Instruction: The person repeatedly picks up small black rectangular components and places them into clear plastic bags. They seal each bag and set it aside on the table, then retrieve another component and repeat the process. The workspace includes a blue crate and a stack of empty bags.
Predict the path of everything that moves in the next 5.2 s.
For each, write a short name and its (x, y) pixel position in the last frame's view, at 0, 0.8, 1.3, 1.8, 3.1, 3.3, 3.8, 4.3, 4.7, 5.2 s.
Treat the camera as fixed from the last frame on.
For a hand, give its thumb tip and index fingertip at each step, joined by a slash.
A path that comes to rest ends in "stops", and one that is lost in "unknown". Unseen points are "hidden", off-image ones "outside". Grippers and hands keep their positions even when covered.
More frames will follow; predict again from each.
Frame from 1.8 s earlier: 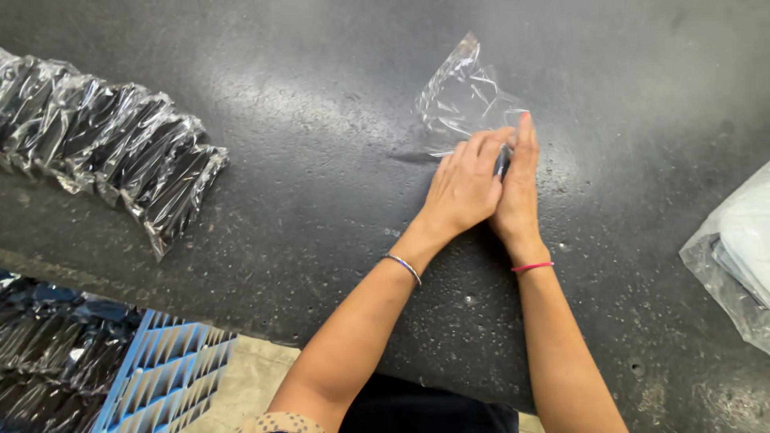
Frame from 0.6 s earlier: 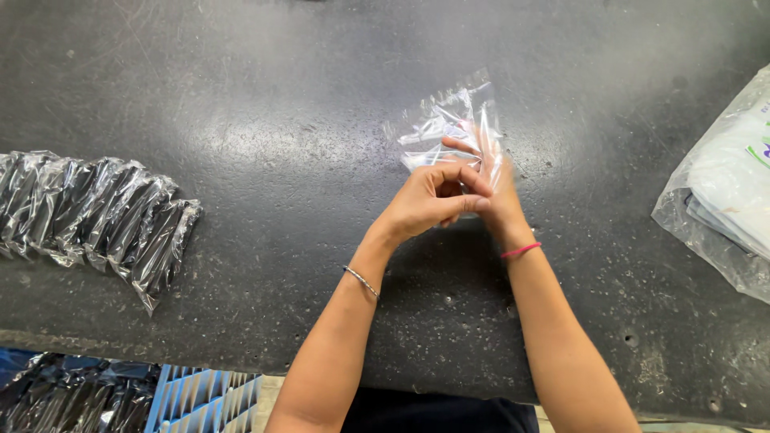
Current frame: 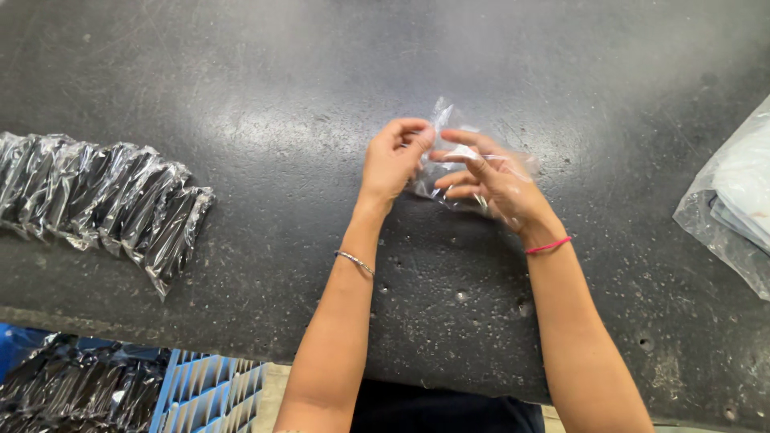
clear plastic bag: (472, 162) (445, 142) (461, 94) (464, 96) (403, 135) (405, 133) (443, 163) (481, 133) (482, 166) (485, 163)
left hand: (426, 131)/(420, 123) (383, 133)/(404, 128) (477, 151)/(466, 128) (449, 131)/(447, 124) (382, 110)/(411, 92) (359, 107)/(417, 91) (411, 118)/(487, 133) (401, 122)/(449, 98) (445, 156)/(465, 144) (429, 133)/(436, 120)
right hand: (464, 156)/(450, 133) (503, 130)/(516, 100) (472, 147)/(511, 92) (492, 139)/(537, 109) (407, 218)/(407, 211) (403, 226)/(406, 216) (510, 138)/(503, 136) (540, 125)/(539, 134) (516, 135)/(513, 133) (536, 126)/(525, 140)

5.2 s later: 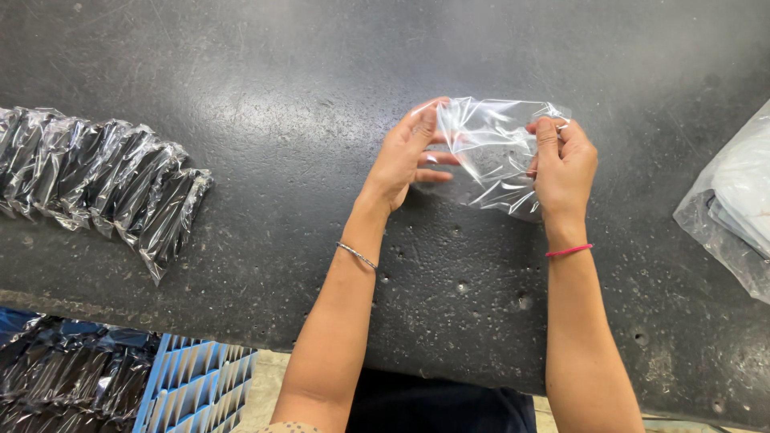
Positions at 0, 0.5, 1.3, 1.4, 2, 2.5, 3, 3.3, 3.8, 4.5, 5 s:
clear plastic bag: (491, 154) (491, 155) (502, 105) (506, 106) (495, 103) (419, 102) (377, 101) (421, 95) (458, 116) (496, 151) (512, 154)
left hand: (437, 121)/(443, 109) (453, 146)/(462, 112) (424, 106)/(461, 89) (424, 108)/(464, 90) (471, 129)/(465, 107) (416, 102)/(414, 95) (455, 123)/(454, 106) (479, 140)/(480, 121) (508, 178)/(514, 156) (529, 230)/(552, 219) (543, 242)/(566, 226)
right hand: (544, 119)/(532, 132) (517, 123)/(559, 97) (437, 162)/(451, 137) (445, 159)/(452, 145) (516, 128)/(514, 129) (507, 133)/(520, 127) (456, 160)/(443, 133) (484, 146)/(481, 102) (469, 151)/(477, 102) (444, 159)/(511, 91) (448, 157)/(539, 102)

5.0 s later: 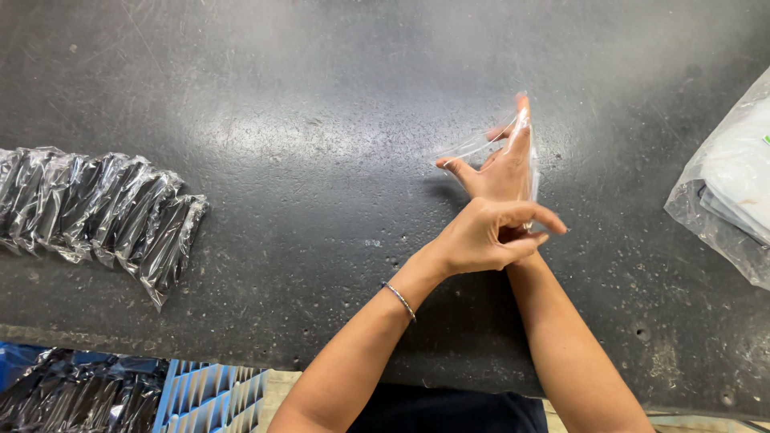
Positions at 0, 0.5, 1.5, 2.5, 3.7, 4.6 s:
clear plastic bag: (499, 159) (483, 166) (411, 148) (462, 148) (380, 131) (344, 108)
left hand: (537, 243)/(557, 226) (440, 147)/(428, 142) (363, 129)/(357, 136) (414, 125)/(410, 138) (415, 145)/(417, 114) (379, 128)/(383, 106)
right hand: (438, 166)/(523, 105) (424, 183)/(455, 125) (428, 200)/(440, 143) (441, 164)/(430, 149) (453, 150)/(439, 140) (461, 3)/outside

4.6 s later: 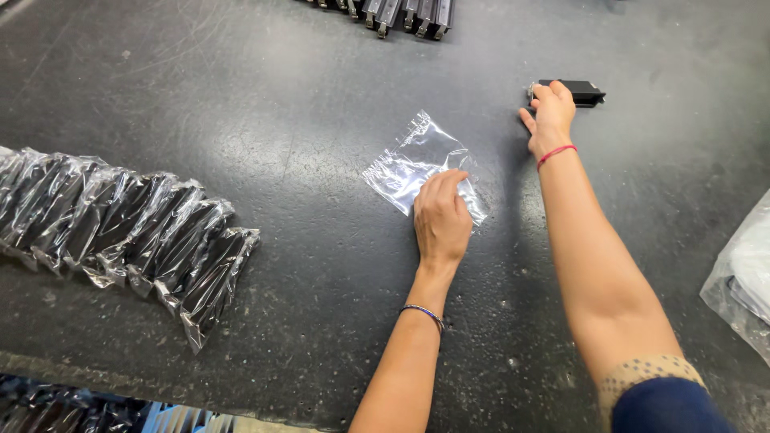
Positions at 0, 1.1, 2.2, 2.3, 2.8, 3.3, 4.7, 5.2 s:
clear plastic bag: (421, 168) (423, 184) (433, 192) (439, 197) (441, 197) (443, 190) (461, 210) (465, 206)
black rectangular component: (568, 94) (531, 329) (511, 344) (505, 348) (503, 350) (502, 350) (569, 354) (566, 354)
left hand: (454, 193)/(462, 173) (449, 201)/(460, 187) (452, 203)/(465, 191) (454, 205)/(467, 192) (458, 204)/(471, 192) (459, 206)/(472, 194) (469, 210)/(481, 204) (475, 213)/(486, 207)
right hand: (532, 82)/(543, 75) (610, 404)/(586, 354) (520, 383)/(546, 348) (509, 397)/(535, 357) (531, 353)/(510, 326) (547, 407)/(521, 386) (614, 389)/(596, 376) (615, 387)/(593, 381)

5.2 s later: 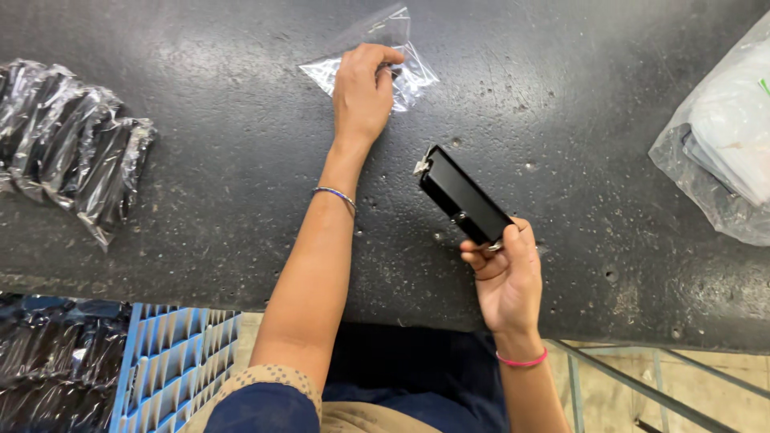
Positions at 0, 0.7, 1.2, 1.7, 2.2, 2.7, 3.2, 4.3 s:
clear plastic bag: (373, 60) (367, 72) (357, 91) (416, 116) (442, 138) (434, 147) (436, 150) (463, 155)
black rectangular component: (464, 197) (466, 200) (456, 149) (485, 92) (473, 96) (461, 90) (474, 119) (493, 79)
left hand: (385, 67)/(397, 59) (384, 72)/(394, 67) (346, 73)/(364, 45) (416, 97)/(435, 55) (439, 113)/(458, 98) (441, 104)/(458, 88) (452, 117)/(466, 115) (451, 110)/(455, 98)
right hand: (517, 228)/(499, 225) (517, 224)/(480, 220) (502, 159)/(499, 152) (529, 50)/(525, 56) (478, 76)/(510, 55) (453, 111)/(497, 36) (497, 71)/(496, 63) (519, 79)/(546, 57)

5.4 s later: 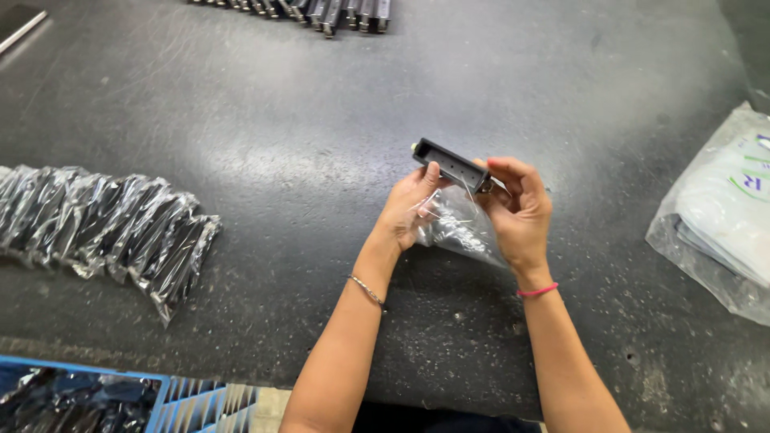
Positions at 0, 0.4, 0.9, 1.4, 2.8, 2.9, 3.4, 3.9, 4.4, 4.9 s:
clear plastic bag: (457, 226) (453, 255) (454, 268) (453, 255) hidden hidden (412, 164) (403, 145) (452, 145) (447, 170)
black rectangular component: (451, 166) (440, 167) (458, 187) (441, 172) (502, 140) (501, 144) (536, 151) (474, 189) (490, 159) (471, 163)
left hand: (433, 162)/(451, 171) (421, 160)/(439, 158) (446, 172)/(467, 166) (429, 157)/(453, 153) (499, 160)/(511, 135) unknown
right hand: (475, 191)/(493, 161) (441, 216)/(441, 192) (476, 193)/(479, 149) (518, 184)/(484, 210) (517, 158)/(500, 148) (521, 158)/(503, 149) (562, 160)/(534, 150) (499, 182)/(473, 183) (515, 176)/(497, 173) (498, 182)/(483, 164)

